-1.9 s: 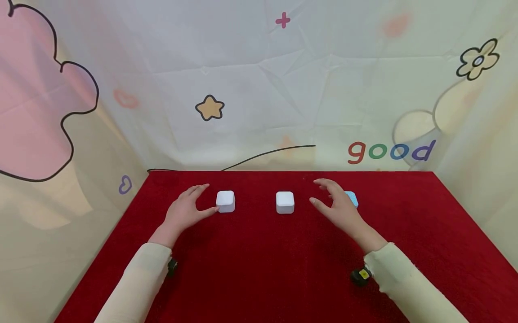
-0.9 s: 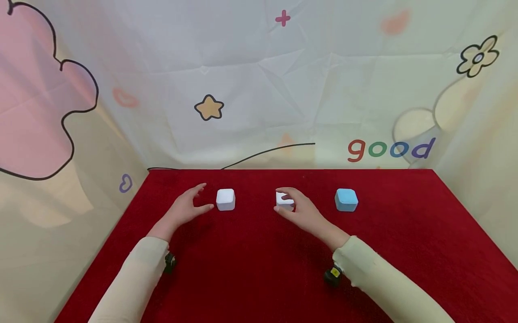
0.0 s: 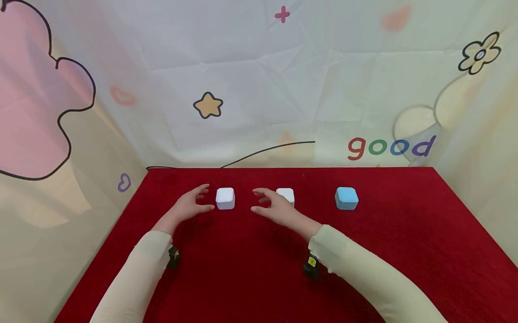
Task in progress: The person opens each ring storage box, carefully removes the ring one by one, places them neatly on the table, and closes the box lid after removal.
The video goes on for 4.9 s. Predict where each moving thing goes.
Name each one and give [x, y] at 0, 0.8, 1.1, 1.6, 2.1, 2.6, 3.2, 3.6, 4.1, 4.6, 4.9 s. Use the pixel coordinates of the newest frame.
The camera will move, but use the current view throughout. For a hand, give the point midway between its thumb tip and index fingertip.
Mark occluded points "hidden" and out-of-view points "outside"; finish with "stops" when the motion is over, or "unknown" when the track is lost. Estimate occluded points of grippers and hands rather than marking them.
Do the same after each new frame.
left hand: [217, 193] [223, 194] [224, 195] [225, 195] [226, 197] stops
right hand: [256, 197] [244, 194] [242, 194] [238, 195] [237, 195] [235, 194] stops

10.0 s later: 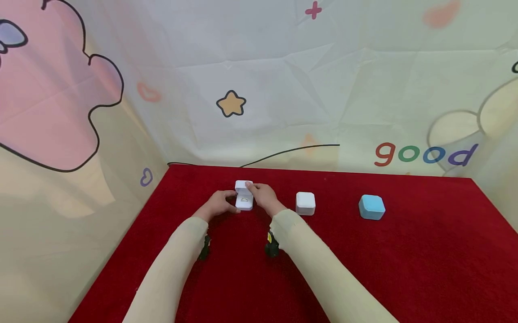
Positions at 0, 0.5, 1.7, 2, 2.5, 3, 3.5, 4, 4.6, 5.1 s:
right hand: [253, 183] [253, 182] [255, 182] [256, 184] [261, 184] [261, 188] [255, 193] [251, 198] stops

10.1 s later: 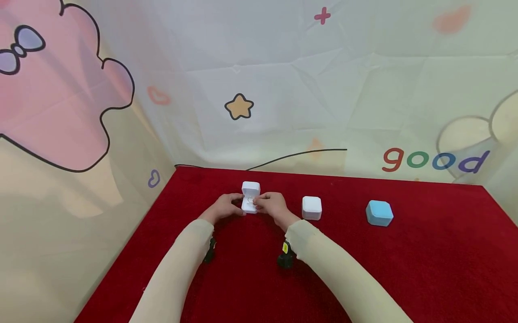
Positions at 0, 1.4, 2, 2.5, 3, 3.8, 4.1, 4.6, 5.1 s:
thin metal ring: [250, 201] [253, 207] [250, 212] [249, 216] [247, 219] [245, 224] [244, 227] [243, 231] [241, 236]
right hand: [257, 198] [260, 204] [257, 210] [256, 214] [254, 216] [252, 221] [251, 223] [250, 227] [248, 231]

